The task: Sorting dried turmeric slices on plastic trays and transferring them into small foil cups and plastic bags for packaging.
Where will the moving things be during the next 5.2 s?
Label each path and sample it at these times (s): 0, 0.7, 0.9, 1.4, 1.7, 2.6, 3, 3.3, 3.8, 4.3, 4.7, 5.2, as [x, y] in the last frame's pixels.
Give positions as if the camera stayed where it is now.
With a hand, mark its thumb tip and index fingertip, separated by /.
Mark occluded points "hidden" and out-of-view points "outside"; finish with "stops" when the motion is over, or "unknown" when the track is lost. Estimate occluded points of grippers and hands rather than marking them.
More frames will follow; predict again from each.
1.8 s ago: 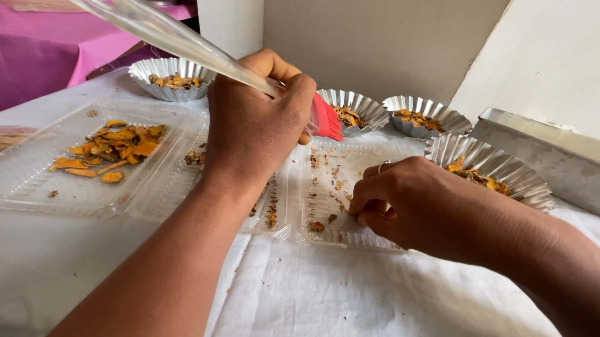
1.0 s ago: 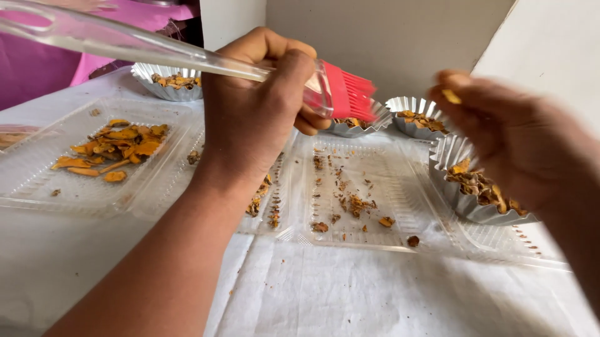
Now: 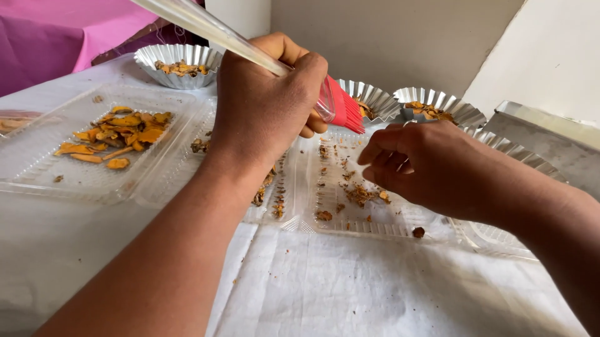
red silicone brush with clear handle: [258, 58] [248, 53] [248, 55] [231, 46] [248, 52] [311, 206] [312, 208] [316, 204] [324, 199] [332, 194] stops
small clear plastic bag: hidden hidden hidden hidden hidden hidden hidden hidden [496, 125] [495, 118] [503, 128] [599, 80]
small dried turmeric piece: [383, 196] [411, 99] [411, 101] hidden hidden hidden hidden hidden hidden hidden hidden hidden
left hand: [316, 69]/[318, 84] [337, 54]/[341, 70] [333, 53]/[339, 73] [302, 41]/[309, 56] [309, 63]/[312, 64] [307, 157]/[350, 165] [351, 123]/[382, 118] [376, 109]/[395, 121] [461, 87]/[432, 111] [474, 45]/[435, 107] [457, 95]/[485, 103] [484, 78]/[463, 89]
right hand: [372, 170]/[365, 169] [412, 105]/[400, 98] [416, 105]/[408, 95] [503, 150]/[495, 142] [502, 142]/[486, 117] unknown

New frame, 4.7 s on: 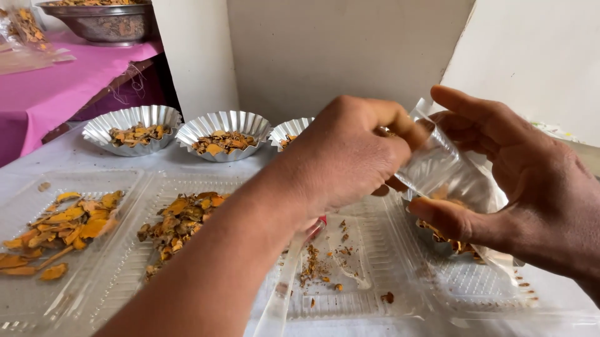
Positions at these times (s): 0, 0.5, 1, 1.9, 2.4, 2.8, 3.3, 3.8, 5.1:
fluted foil cup: [450, 229] [450, 229] [454, 164] [343, 201] stops
small clear plastic bag: [452, 183] [547, 107] [498, 138] [421, 186] [419, 182] [420, 181] [422, 185] [423, 189] [391, 172]
bunch of dried turmeric slices: [460, 219] [460, 219] [440, 177] [353, 203] [359, 202] [334, 195] [344, 189] [345, 202] [336, 207]
left hand: [396, 155]/[428, 157] [427, 124]/[408, 137] [376, 156]/[365, 160] [344, 221]/[324, 202] [342, 221]/[338, 201] [351, 185]/[331, 162] [385, 178]/[369, 143] [394, 137]/[367, 153] [354, 153]/[353, 99]
right hand: [424, 215]/[436, 91] [518, 147]/[534, 70] unknown

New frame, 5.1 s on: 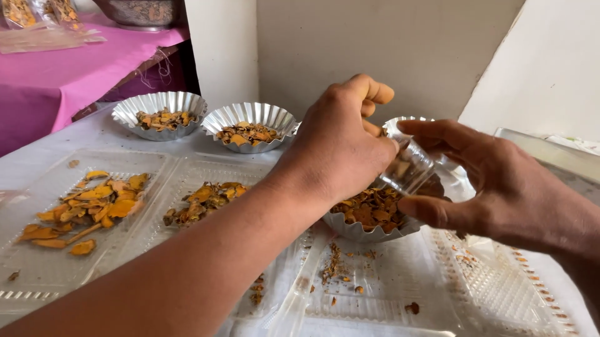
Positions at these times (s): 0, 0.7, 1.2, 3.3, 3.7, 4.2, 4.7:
small clear plastic bag: [427, 178] [426, 181] [423, 178] [436, 173] [429, 176] [429, 176] [437, 171]
bunch of dried turmeric slices: [370, 208] [370, 208] [370, 208] [373, 150] [374, 159] [393, 158] [407, 144]
left hand: [391, 155]/[392, 100] [414, 127]/[377, 120] [389, 143]/[380, 131] [363, 160]/[368, 158] [375, 162]/[376, 161] [390, 128]/[384, 146] [399, 125]/[411, 135]
right hand: [409, 207]/[397, 128] [399, 211]/[392, 129] [403, 210]/[399, 137] [426, 205]/[414, 137] [415, 212]/[410, 132] [408, 208]/[414, 132] [417, 198]/[411, 132]

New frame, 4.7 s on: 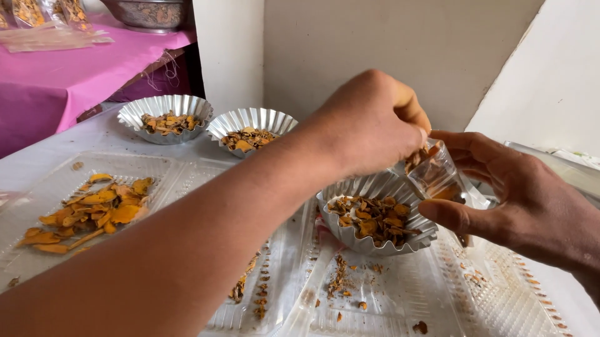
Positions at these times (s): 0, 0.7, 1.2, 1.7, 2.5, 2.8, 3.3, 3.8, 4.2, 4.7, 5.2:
small clear plastic bag: [447, 183] [454, 176] [453, 180] [475, 165] [449, 183] [452, 185] [449, 189] [453, 178] [444, 181] [445, 176] [448, 176]
bunch of dried turmeric slices: [419, 157] [373, 218] [373, 218] [373, 218] [386, 227] [379, 221] [397, 181] [416, 158] [428, 178] [450, 185] [464, 198]
left hand: [412, 138]/[424, 148] [448, 108]/[366, 152] [465, 120]/[446, 171] [423, 145]/[404, 155] [368, 234]/[375, 227] [358, 207]/[362, 211] [423, 174]/[418, 143] [397, 136]/[407, 128] [425, 171]/[407, 173] [440, 159]/[416, 166] [451, 144]/[431, 170]
right hand: [428, 211]/[421, 143] [436, 199]/[429, 146] [434, 198]/[432, 175] [452, 183]/[445, 128] [432, 209]/[416, 139] [438, 213]/[424, 142] [424, 216]/[412, 148] [435, 203]/[423, 129] [425, 218]/[416, 125] [428, 207]/[422, 124] [421, 214]/[417, 122]

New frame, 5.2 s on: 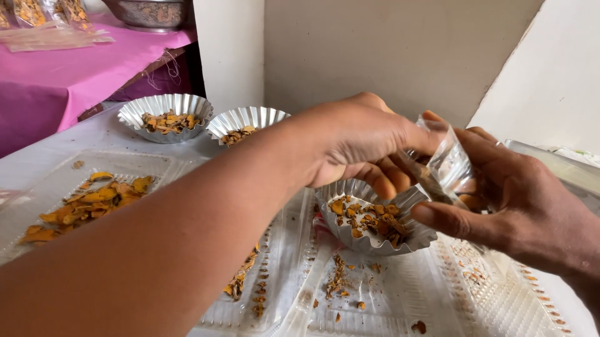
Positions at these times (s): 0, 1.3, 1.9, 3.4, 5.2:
small clear plastic bag: [450, 176] [461, 171] [461, 173] [462, 183] [579, 207]
bunch of dried turmeric slices: [467, 198] [479, 186] [483, 188] [472, 201] [589, 223]
left hand: [453, 143]/[433, 170] [368, 235]/[363, 240] [380, 196]/[389, 203] [458, 162]/[423, 185] [561, 153]/[531, 208]
right hand: [422, 214]/[419, 121] [435, 189]/[433, 134] [437, 198]/[436, 136] [423, 209]/[440, 119] [561, 280]/outside

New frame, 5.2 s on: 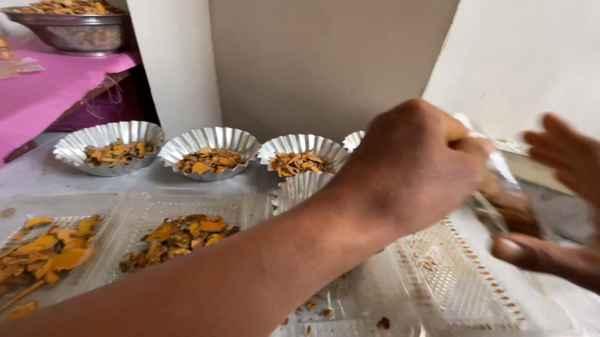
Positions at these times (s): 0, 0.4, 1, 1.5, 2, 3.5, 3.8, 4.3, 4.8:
small clear plastic bag: [499, 192] [475, 198] [450, 210] [434, 201] [444, 205] [441, 212] [446, 212] [461, 199] [461, 201]
bunch of dried turmeric slices: [506, 206] [479, 207] [456, 220] [437, 210] [447, 212] [444, 219] [448, 223] [463, 204] [463, 205]
left hand: [480, 147]/[464, 198] [352, 257]/[363, 215] [366, 210]/[368, 209] [411, 128]/[420, 145] [335, 159]/[325, 170] [424, 138]/[416, 166] [470, 194]/[419, 169] [418, 128]/[413, 160] [340, 245]/[341, 252]
right hand: [501, 256]/[552, 118] [469, 249]/[478, 161] [449, 256]/[437, 180] [428, 251]/[422, 176] [440, 247]/[441, 171] [438, 259]/[433, 180] [439, 252]/[441, 170] [455, 232]/[458, 157] [455, 234]/[465, 157]

